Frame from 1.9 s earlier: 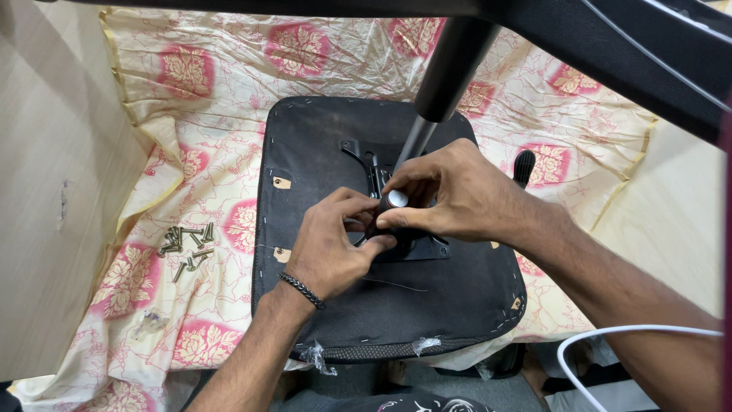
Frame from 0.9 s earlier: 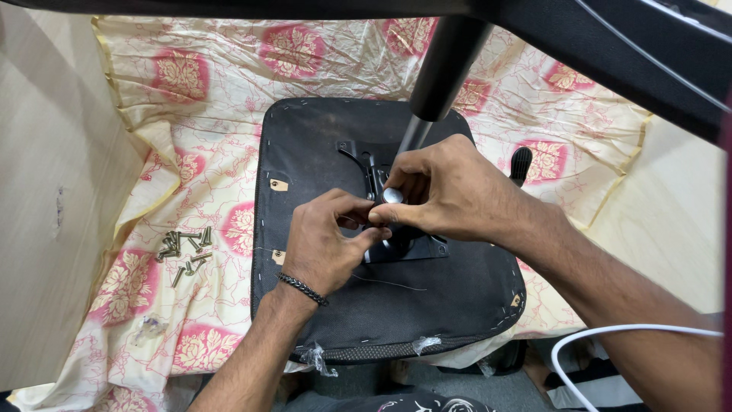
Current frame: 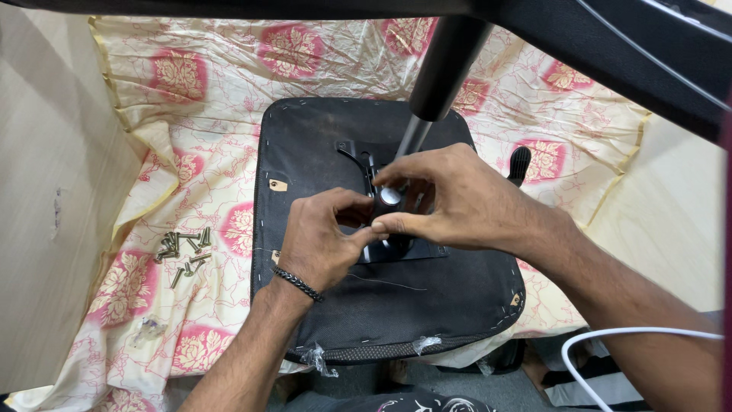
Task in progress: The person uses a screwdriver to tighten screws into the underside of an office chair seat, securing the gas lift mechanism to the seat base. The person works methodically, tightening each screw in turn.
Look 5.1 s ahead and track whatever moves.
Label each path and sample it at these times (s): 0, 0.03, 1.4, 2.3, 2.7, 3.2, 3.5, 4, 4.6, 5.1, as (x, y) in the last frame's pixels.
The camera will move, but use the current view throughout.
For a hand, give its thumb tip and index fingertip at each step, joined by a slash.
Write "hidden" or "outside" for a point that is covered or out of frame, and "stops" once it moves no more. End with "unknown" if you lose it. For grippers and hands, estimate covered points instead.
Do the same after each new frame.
left hand: (386, 229)/(373, 205) (383, 229)/(374, 205) (392, 237)/(373, 219) (377, 237)/(386, 221) (382, 251)/(374, 225) (389, 239)/(374, 226) (383, 237)/(374, 220) (382, 230)/(369, 209) (380, 224)/(378, 205) (385, 231)/(380, 218)
right hand: (384, 227)/(381, 181) (387, 227)/(379, 183) (381, 226)/(393, 198) (380, 231)/(388, 203) (371, 225)/(395, 206) (365, 221)/(403, 210) (382, 228)/(388, 196) (364, 222)/(396, 207) (380, 221)/(381, 184) (372, 214)/(399, 201)

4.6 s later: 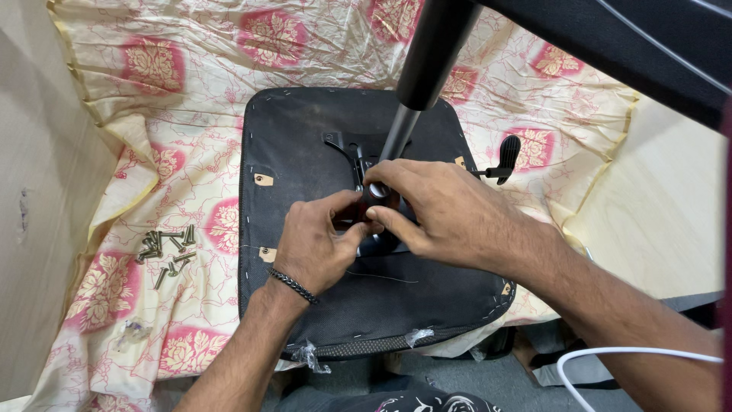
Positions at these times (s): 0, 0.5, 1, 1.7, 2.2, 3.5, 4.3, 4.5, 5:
black and red screwdriver: (367, 205) (375, 203) (365, 212) (376, 224) (373, 221) (372, 222) (372, 223) (374, 225) (382, 214)
left hand: (374, 222)/(370, 202) (378, 229)/(373, 216) (373, 232)/(370, 215) (320, 267)/(331, 241) (345, 274)/(340, 243) (348, 255)/(339, 239) (334, 253)/(343, 243) (332, 250)/(343, 240) (340, 250)/(342, 242)
right hand: (373, 220)/(373, 182) (365, 213)/(392, 198) (375, 225)/(373, 191) (383, 221)/(397, 212) (375, 238)/(384, 222) (382, 233)/(403, 222) (388, 237)/(400, 233) (386, 236)/(405, 232) (391, 227)/(406, 221)

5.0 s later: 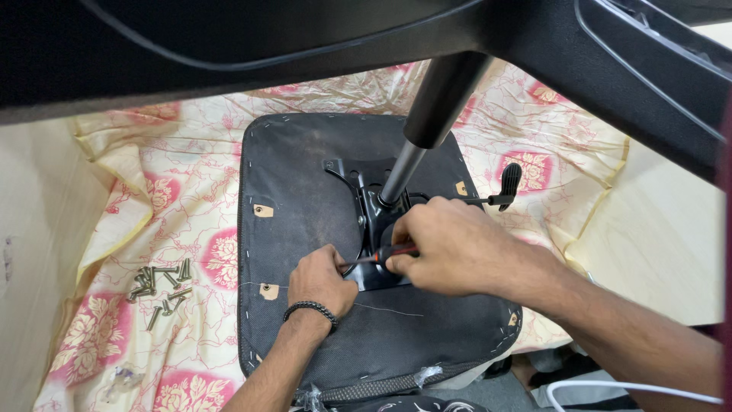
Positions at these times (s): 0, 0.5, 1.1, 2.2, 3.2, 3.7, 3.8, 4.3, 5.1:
black and red screwdriver: (387, 254) (337, 250) (295, 265) (357, 228) (438, 215) (469, 218) (470, 210) (426, 170) (376, 141)
brass-coloured screw: hidden hidden hidden hidden (342, 189) (331, 170) stops
left hand: (341, 284)/(342, 275) (287, 261)/(272, 242) (191, 293)/(182, 281) (293, 207)/(291, 226) (348, 190)/(346, 182) (332, 173)/(327, 166) (332, 170)/(329, 163) (330, 171)/(332, 159) (332, 170)/(338, 160)
right hand: (397, 269)/(411, 260) (356, 270)/(354, 247) (303, 289)/(306, 272) (371, 252)/(369, 238) (460, 242)/(455, 220) (492, 229)/(480, 224) (496, 227)/(484, 218) (434, 180)/(432, 170) (391, 136)/(401, 109)

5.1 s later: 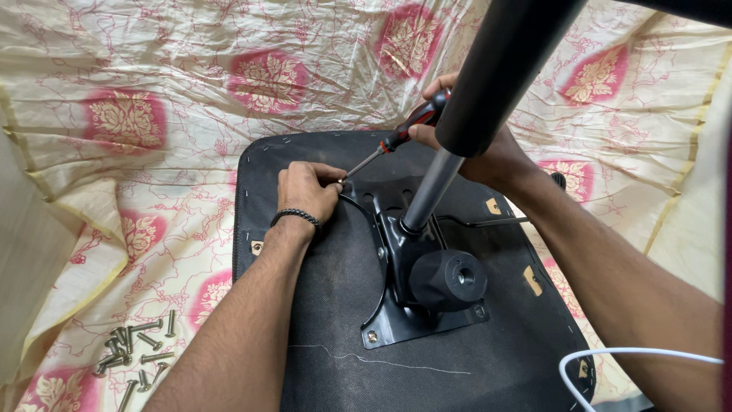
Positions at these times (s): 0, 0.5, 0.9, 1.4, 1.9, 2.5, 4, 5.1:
black and red screwdriver: (391, 142) (383, 132) (381, 129) (371, 122) (354, 117) (359, 114) (358, 116) (359, 122)
left hand: (336, 186)/(342, 173) (338, 185)/(342, 172) (338, 184)/(342, 174) (338, 184)/(342, 175) (331, 185)/(337, 170) (360, 146)/(354, 135) (352, 147)/(355, 134) (348, 160)/(347, 132)
right hand: (412, 133)/(423, 96) (399, 125)/(407, 90) (400, 119)/(405, 83) (394, 100)/(377, 72) (352, 106)/(358, 73) (347, 101)/(359, 84) (373, 112)/(341, 72) (353, 125)/(347, 84)

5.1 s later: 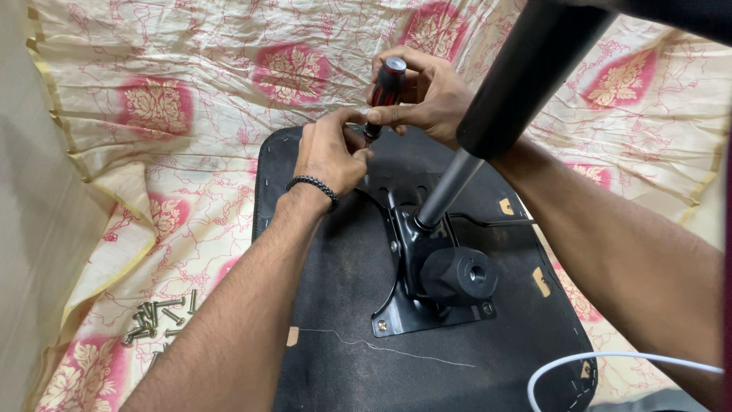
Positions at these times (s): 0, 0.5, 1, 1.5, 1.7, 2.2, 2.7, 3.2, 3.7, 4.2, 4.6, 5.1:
black and red screwdriver: (377, 118) (367, 124) (363, 123) (364, 126) (364, 128) (361, 127) (370, 124) (370, 130) (373, 127) (382, 129) (382, 134) (378, 128)
left hand: (364, 155)/(364, 127) (358, 151)/(361, 135) (359, 149)/(360, 131) (370, 156)/(353, 135) (360, 150)/(358, 138) (357, 155)/(358, 134) (366, 149)/(363, 135) (368, 153)/(360, 138) (371, 151)/(368, 132) (377, 150)/(371, 138) (385, 152)/(373, 132) (365, 157)/(366, 140)
right hand: (372, 120)/(367, 80) (380, 129)/(360, 93) (365, 140)/(357, 113) (366, 135)/(360, 107) (368, 140)/(355, 101) (378, 128)/(358, 95) (370, 132)/(355, 89) (374, 136)/(364, 112) (392, 132)/(375, 94) (402, 130)/(381, 93) (401, 135)/(383, 104) (392, 136)/(370, 98)

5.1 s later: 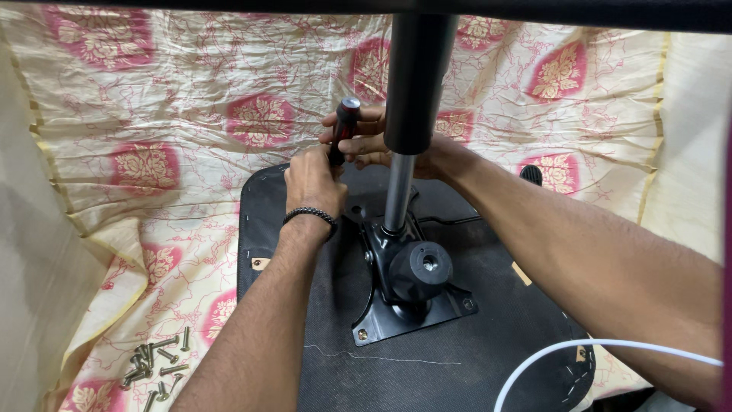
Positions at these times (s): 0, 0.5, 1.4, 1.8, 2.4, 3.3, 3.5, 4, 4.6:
right hand: (345, 151)/(324, 122) (326, 152)/(332, 142) (341, 160)/(336, 138) (346, 161)/(326, 143) (355, 157)/(334, 128) (352, 151)/(338, 131) (349, 157)/(337, 138) (351, 172)/(340, 152) (358, 159)/(340, 139)

